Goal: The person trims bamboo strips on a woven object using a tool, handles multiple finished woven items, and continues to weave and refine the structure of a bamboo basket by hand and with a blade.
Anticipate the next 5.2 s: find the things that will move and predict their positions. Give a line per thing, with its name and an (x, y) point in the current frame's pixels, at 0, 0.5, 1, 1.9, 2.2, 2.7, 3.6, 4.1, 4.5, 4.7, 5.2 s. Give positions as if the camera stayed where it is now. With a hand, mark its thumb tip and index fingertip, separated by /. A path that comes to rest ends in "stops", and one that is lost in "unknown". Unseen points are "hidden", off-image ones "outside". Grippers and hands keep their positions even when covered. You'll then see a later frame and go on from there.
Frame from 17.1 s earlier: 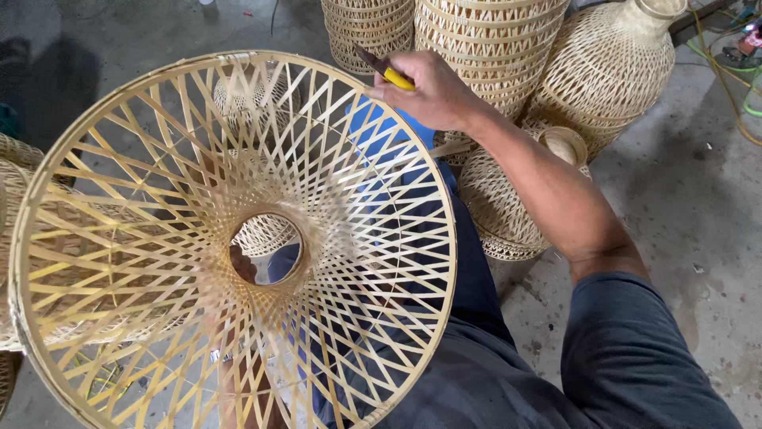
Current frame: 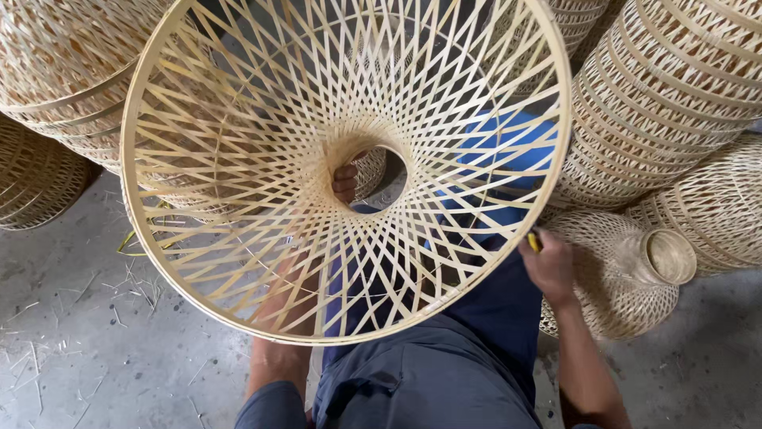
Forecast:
woven bamboo lampshade: hidden hidden (417, 152) (388, 129) (389, 109) (345, 97) (333, 127) stops
yellow-handled cutting pliers: (533, 241) (504, 274) (508, 278) (503, 266) (504, 267) (505, 266) (514, 270) (517, 272) (513, 268) (511, 266) (511, 229)
right hand: (519, 238)/(527, 233) (497, 272)/(512, 259) (494, 273)/(509, 258) (497, 270)/(514, 258) (496, 271)/(514, 259) (498, 270)/(516, 259) (509, 274)/(526, 266) (511, 280)/(530, 268) (509, 274)/(525, 263) (507, 271)/(523, 261) (498, 234)/(517, 227)

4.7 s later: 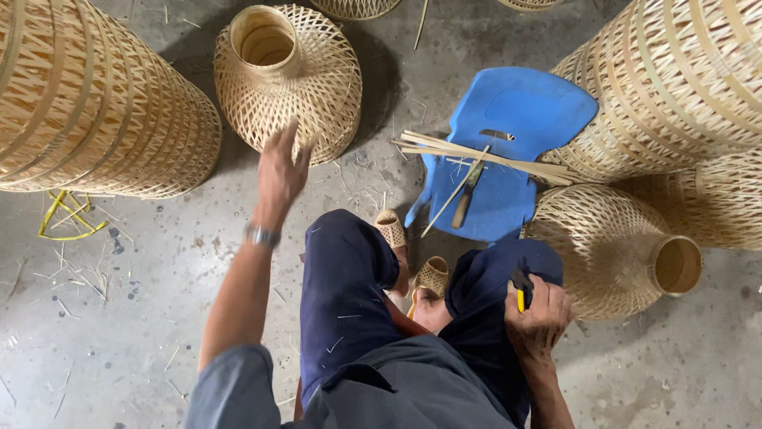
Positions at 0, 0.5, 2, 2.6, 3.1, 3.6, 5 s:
yellow-handled cutting pliers: (522, 291) (520, 246) (502, 203) stops
woven bamboo lampshade: (607, 250) (607, 250) (607, 250) (607, 250) (587, 244) (594, 244) (587, 240)
left hand: (315, 141)/(293, 119) (338, 227)/(306, 190) (350, 223)/(335, 206) (367, 274)/(342, 237) (354, 272)/(335, 243) stops
right hand: (512, 287)/(532, 275) (505, 246)/(528, 236) (506, 294)/(535, 265) (485, 303)/(504, 280) (629, 252)/(657, 245) (625, 253)/(645, 249) (615, 259)/(639, 260)

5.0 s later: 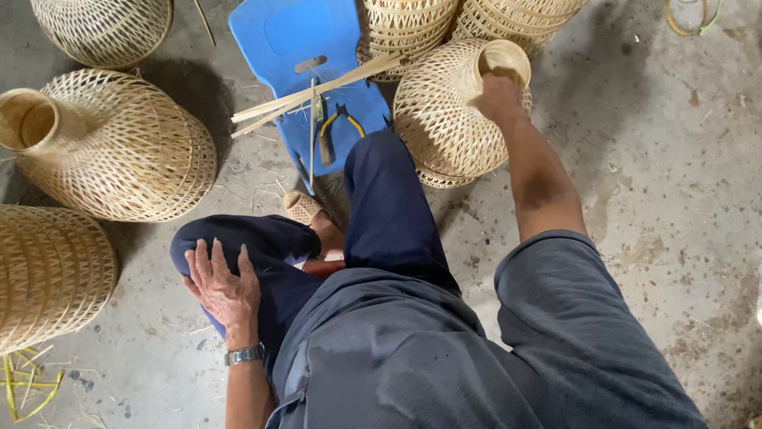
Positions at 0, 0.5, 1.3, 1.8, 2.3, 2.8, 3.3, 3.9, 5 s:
woven bamboo lampshade: (458, 107) (476, 127) (518, 86) (410, 79) (292, 106) (265, 80) (240, 143) (308, 60) (535, 101)
woven bamboo lampshade: hidden hidden hidden (275, 118) (218, 135) (187, 113) (174, 188) (121, 179) (11, 136)
left hand: (244, 251)/(217, 242) (241, 250)/(216, 240) (245, 249)/(219, 238) (249, 181)/(282, 149) (228, 191)/(254, 182) (238, 197)/(260, 190) (158, 209)/(182, 191) (166, 270)/(183, 247) outside
right hand: (469, 105)/(487, 93) (493, 116)/(506, 102) (561, 69)/(585, 58) (552, 25)/(550, 7) outside/(413, 34) outside/(390, 10) (356, 20)/(389, 51) outside/(401, 12) (547, 42)/(577, 35)

